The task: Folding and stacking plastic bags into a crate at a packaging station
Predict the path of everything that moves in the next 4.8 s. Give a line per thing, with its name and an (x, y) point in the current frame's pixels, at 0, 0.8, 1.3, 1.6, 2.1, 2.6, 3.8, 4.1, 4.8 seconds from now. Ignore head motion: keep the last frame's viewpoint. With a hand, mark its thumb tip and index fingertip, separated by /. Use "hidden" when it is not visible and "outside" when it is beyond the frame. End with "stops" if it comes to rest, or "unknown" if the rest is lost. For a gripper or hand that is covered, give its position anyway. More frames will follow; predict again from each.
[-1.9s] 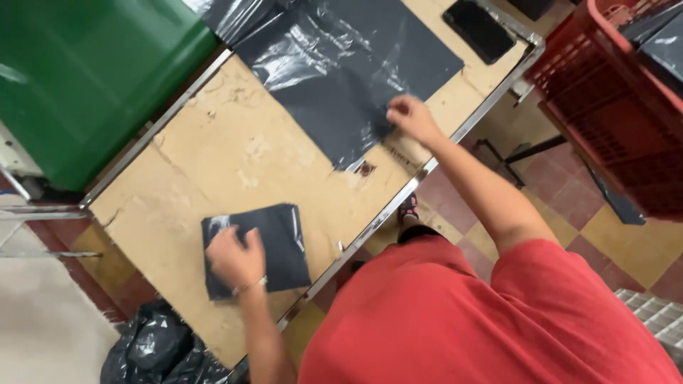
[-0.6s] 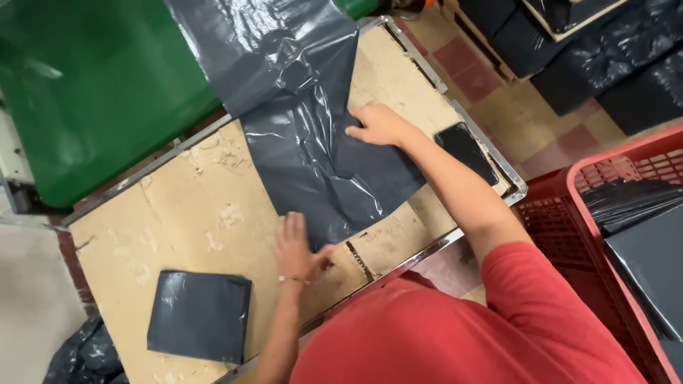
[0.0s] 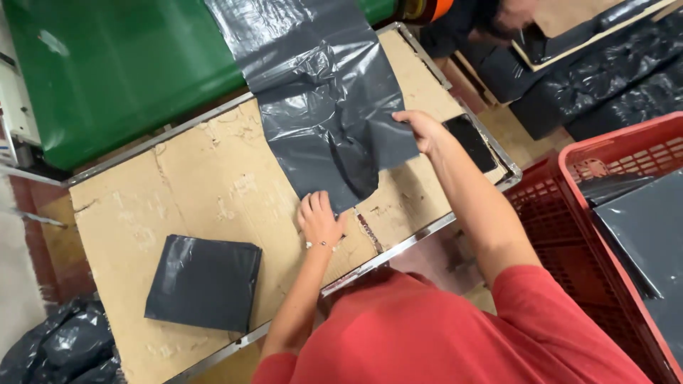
dark gray plastic bag: (315, 91) (327, 117) (342, 210) (335, 156) (337, 156) (336, 152) (333, 188) (332, 192) (347, 206)
left hand: (345, 219)/(326, 195) (280, 224)/(281, 212) (276, 234)/(282, 228) (233, 166)/(253, 173) (278, 189)/(270, 195) (333, 174)/(319, 157) (279, 185)/(258, 170) (277, 194)/(250, 174) (343, 267)/(338, 264)
right hand: (392, 116)/(389, 122) (422, 141)/(424, 125) (480, 188)/(483, 185) (387, 85)/(393, 87) (374, 91)/(380, 90) (358, 96)/(354, 58) (410, 194)/(399, 187) (415, 202)/(407, 197) (343, 262)/(334, 250)

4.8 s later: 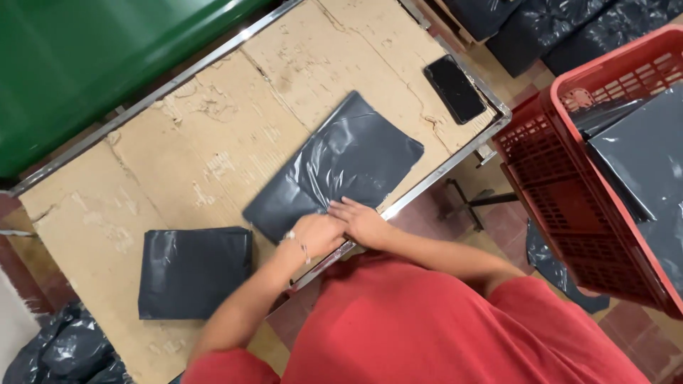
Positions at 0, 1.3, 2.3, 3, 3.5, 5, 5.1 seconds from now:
dark gray plastic bag: (336, 169) (383, 169) (225, 255) (209, 266) (209, 270) (597, 316) (634, 297)
stack of folded dark gray bags: (195, 273) (195, 273) (208, 270) (197, 279) (202, 281) (610, 326) (650, 305)
left hand: (341, 232)/(335, 230) (342, 178)/(336, 175) (155, 270)/(138, 274) (176, 276)/(131, 271) (174, 255)/(160, 250) (596, 327)/(587, 312) (628, 302)/(625, 284)
right hand: (341, 228)/(329, 217) (400, 174)/(399, 166) (239, 268)/(246, 257) (215, 344)/(188, 326) (195, 347)/(186, 306) (670, 365)/(657, 350) outside

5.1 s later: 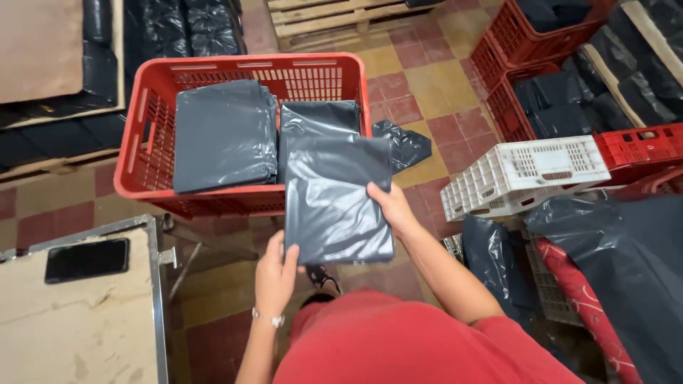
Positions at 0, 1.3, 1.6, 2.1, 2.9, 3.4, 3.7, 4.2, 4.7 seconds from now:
dark gray plastic bag: (338, 199) (328, 132) (326, 137) (326, 137) (331, 136) stops
stack of folded dark gray bags: (338, 201) (330, 129) (328, 134) stops
crumpled dark plastic bag: (403, 145) (403, 145) (403, 145) (403, 145) (403, 145) (403, 145) (403, 145) (403, 145) (387, 147)
left hand: (295, 247)/(288, 234) (342, 179)/(338, 180) (339, 186)/(344, 183) (337, 189)/(341, 186) (469, 198)/(461, 198) (410, 181)/(403, 184) (413, 157)/(407, 161) (415, 154)/(412, 153) (407, 150)/(405, 152)
right hand: (365, 186)/(365, 181) (325, 146)/(316, 112) (324, 151)/(314, 116) (319, 146)/(313, 116) (472, 198)/(470, 191) (450, 158)/(452, 153) (438, 160)/(441, 155) (416, 154)/(424, 147) (420, 158)/(419, 157)

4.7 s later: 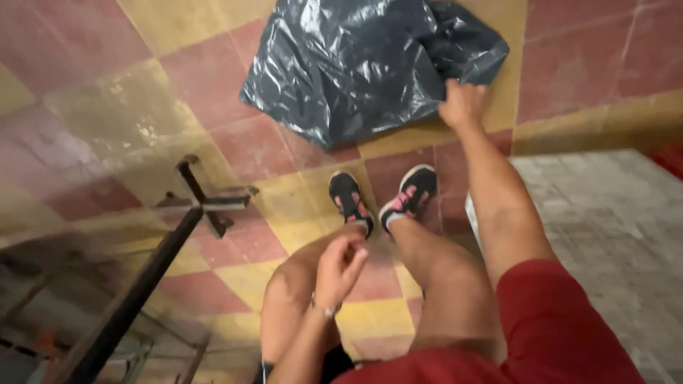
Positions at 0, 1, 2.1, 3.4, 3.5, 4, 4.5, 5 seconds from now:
crumpled dark plastic bag: (363, 66) outside hidden outside outside outside outside outside

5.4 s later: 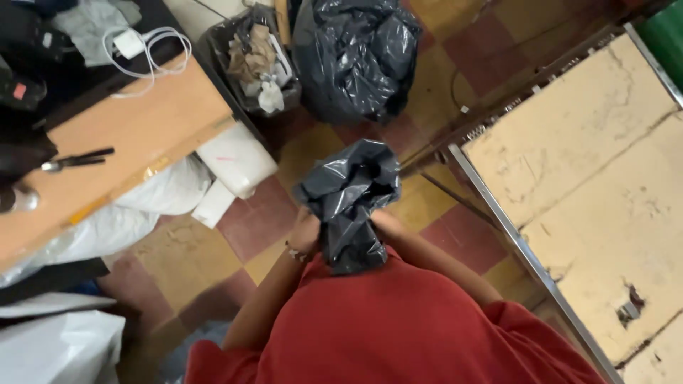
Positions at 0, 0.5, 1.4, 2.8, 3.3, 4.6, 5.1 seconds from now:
crumpled dark plastic bag: (350, 203) (375, 69) (357, 89) hidden hidden hidden hidden
left hand: (327, 201)/(324, 194) (335, 78)/(327, 76) (318, 52)/(319, 63) (285, 192)/(294, 201) (339, 282)/(346, 277) outside outside
right hand: (355, 211)/(355, 199) (382, 75)/(390, 72) (325, 96)/(328, 99) unknown

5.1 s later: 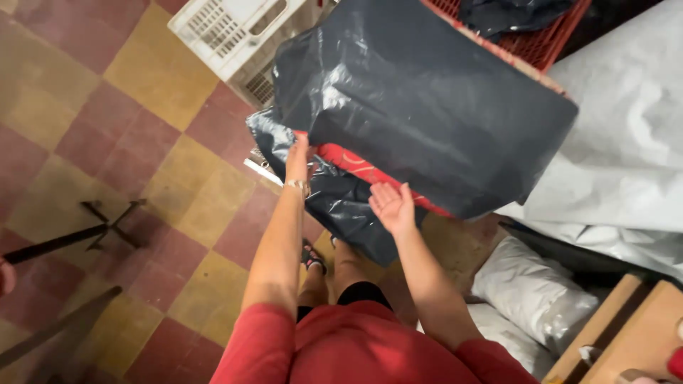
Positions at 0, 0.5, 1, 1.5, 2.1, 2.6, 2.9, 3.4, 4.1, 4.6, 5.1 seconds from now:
large dark gray plastic bag: (422, 107) (423, 107) (383, 137) (191, 315) outside outside outside outside outside outside outside
left hand: (306, 139)/(308, 146) (316, 135)/(313, 143) (249, 190)/(236, 183) outside outside outside outside outside outside outside outside
right hand: (406, 182)/(386, 184) (377, 170)/(349, 173) (449, 152)/(428, 142) (194, 296)/(176, 281) outside outside outside outside outside outside outside

